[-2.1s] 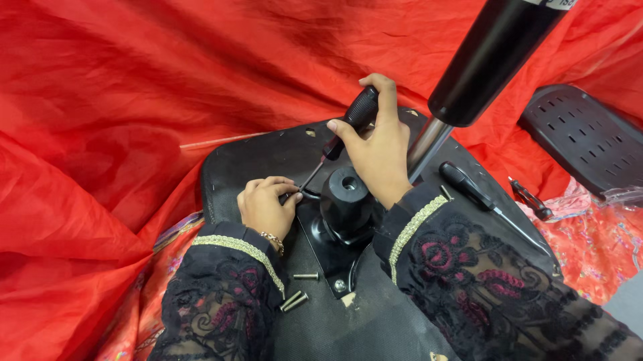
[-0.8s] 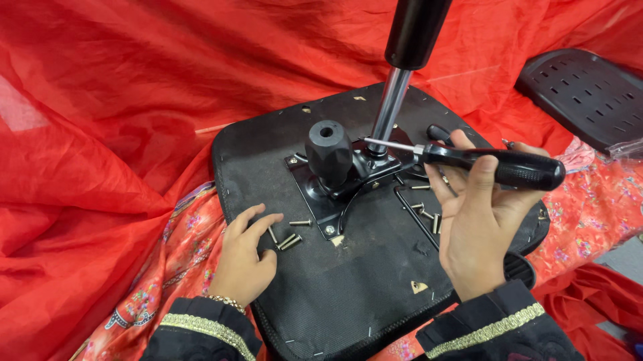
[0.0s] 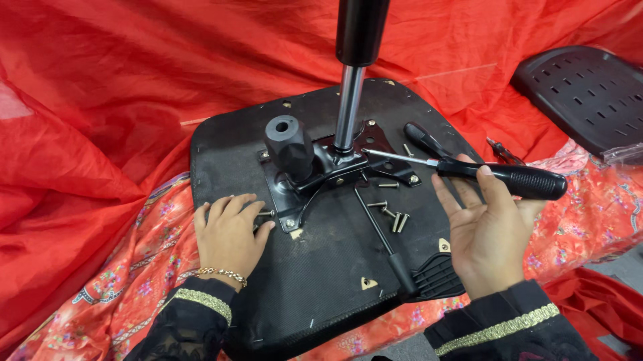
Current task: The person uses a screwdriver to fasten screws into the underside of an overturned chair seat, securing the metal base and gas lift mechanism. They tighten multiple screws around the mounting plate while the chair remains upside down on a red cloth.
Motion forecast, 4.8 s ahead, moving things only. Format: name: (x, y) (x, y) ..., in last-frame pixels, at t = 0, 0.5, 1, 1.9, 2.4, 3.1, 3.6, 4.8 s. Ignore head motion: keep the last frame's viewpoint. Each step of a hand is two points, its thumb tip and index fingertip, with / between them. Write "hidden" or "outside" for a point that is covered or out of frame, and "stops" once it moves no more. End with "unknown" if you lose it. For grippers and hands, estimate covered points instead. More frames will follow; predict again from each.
large screwdriver with black ribbed handle: (464, 170) (498, 165) (495, 156) (439, 182) (418, 198) (424, 193) (419, 196) (401, 209)
silver screw: (265, 213) (271, 204) (341, 252) (361, 282) (364, 282) (364, 282) (366, 280) (371, 287)
left hand: (269, 224)/(262, 209) (278, 207)/(273, 203) (351, 251)/(345, 242) (369, 287)/(364, 279) (375, 288)/(369, 279) (376, 287)/(367, 280) (376, 285)/(364, 279) (380, 291)/(369, 273)
right hand: (482, 175)/(513, 165) (521, 168)/(551, 156) (521, 149)/(534, 142) (451, 162)/(444, 142) (416, 188)/(414, 158) (418, 190)/(419, 155) (415, 194)/(415, 155) (382, 223)/(401, 158)

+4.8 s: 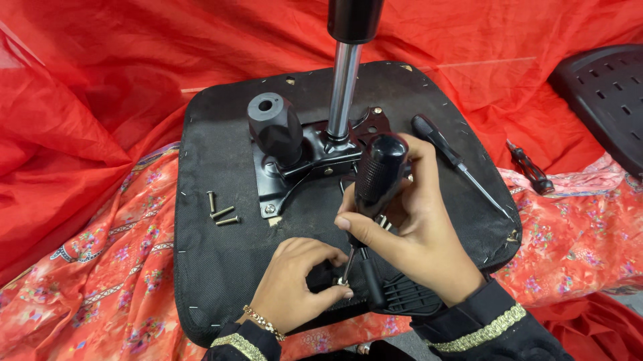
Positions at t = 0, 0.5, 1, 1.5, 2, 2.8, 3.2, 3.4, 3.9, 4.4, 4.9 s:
right hand: (344, 220)/(377, 149) (352, 219)/(368, 144) (367, 208)/(364, 137) (352, 224)/(359, 170) (358, 209)/(368, 146) (362, 200)/(346, 133) (349, 206)/(361, 146) (370, 202)/(349, 136) (346, 207)/(352, 139) (345, 203)/(363, 155) (340, 206)/(369, 161)

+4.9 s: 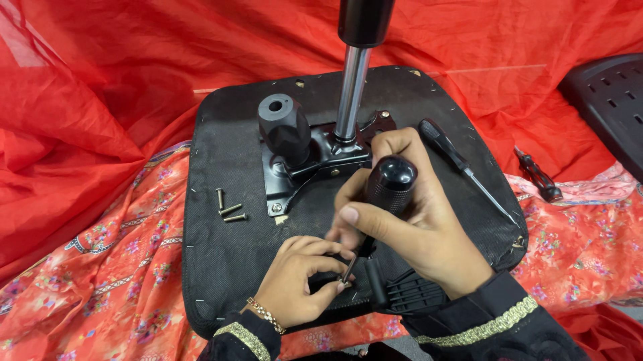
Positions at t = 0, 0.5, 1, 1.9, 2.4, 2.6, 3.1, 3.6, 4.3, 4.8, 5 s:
right hand: (346, 207)/(374, 165) (346, 217)/(374, 168) (352, 210)/(364, 159) (358, 204)/(351, 134) (350, 205)/(367, 142) (365, 198)/(349, 149) (361, 205)/(359, 146) (344, 204)/(376, 158) (343, 200)/(373, 154) (354, 196)/(359, 156) (342, 198)/(366, 153)

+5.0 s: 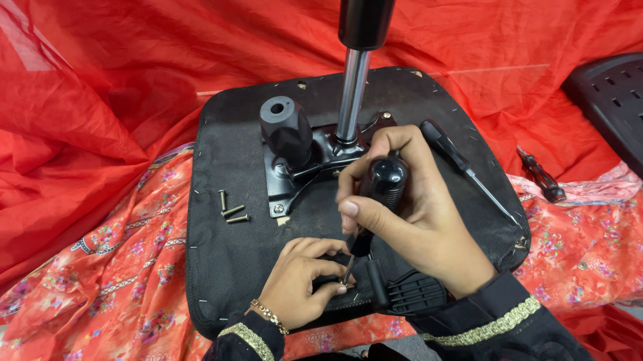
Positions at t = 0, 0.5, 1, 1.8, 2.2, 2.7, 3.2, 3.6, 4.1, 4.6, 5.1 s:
right hand: (346, 201)/(370, 156) (368, 193)/(372, 156) (386, 185)/(359, 151) (374, 185)/(359, 154) (371, 191)/(370, 144) (355, 192)/(378, 157) (368, 187)/(349, 155) (355, 198)/(359, 147) (346, 203)/(363, 165) (373, 186)/(352, 148) (347, 198)/(373, 153)

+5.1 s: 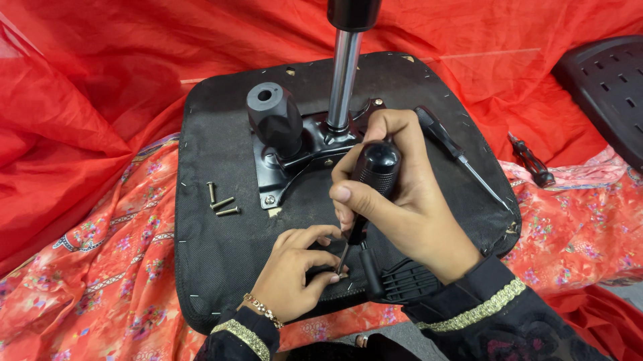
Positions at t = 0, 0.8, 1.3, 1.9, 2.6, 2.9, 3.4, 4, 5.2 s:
large screwdriver with black ribbed handle: (364, 204) (357, 208) (348, 208) (353, 208) (354, 206) (350, 209) (350, 208) (349, 208) (345, 215)
left hand: (337, 281)/(339, 273) (337, 282)/(342, 272) (341, 282)/(331, 273) (343, 284)/(335, 268) (343, 277)/(343, 257) (365, 251)/(337, 185) (360, 229)/(343, 197) (357, 228)/(351, 199) (371, 239)/(353, 199)
right hand: (338, 189)/(365, 140) (336, 191)/(357, 145) (360, 176)/(334, 143) (338, 191)/(343, 138) (337, 193)/(370, 149) (317, 205)/(364, 147) (357, 176)/(335, 158) (362, 182)/(336, 155) (320, 206)/(330, 167)

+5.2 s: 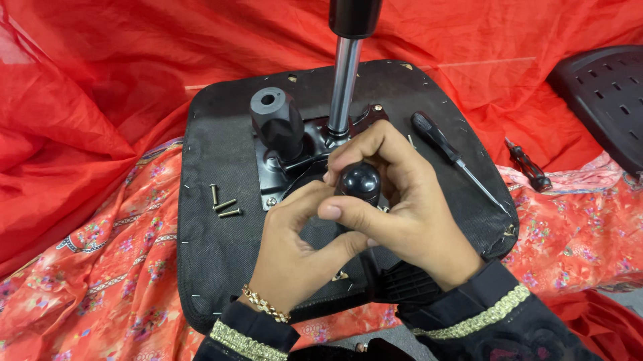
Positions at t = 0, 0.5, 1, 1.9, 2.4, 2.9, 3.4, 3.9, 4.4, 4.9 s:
large screwdriver with black ribbed handle: (351, 214) (357, 212) (358, 208) (353, 210) (357, 209) (342, 216) (364, 213) (389, 221) (391, 219) (406, 184)
left hand: (377, 238)/(359, 199) (375, 241)/(353, 201) (372, 237)/(357, 193) (371, 240)/(351, 207) (358, 236)/(357, 208) (373, 241)/(346, 195) (365, 243)/(353, 207) (234, 218)/(234, 201) (210, 223)/(213, 197) (216, 211)/(218, 203)
right hand: (327, 205)/(337, 168) (350, 206)/(351, 161) (361, 207)/(343, 159) (357, 208)/(347, 157) (366, 197)/(347, 153) (346, 201)/(318, 181) (344, 225)/(374, 177) (370, 189)/(398, 175) (396, 204)/(419, 157) (455, 145)/(455, 147)

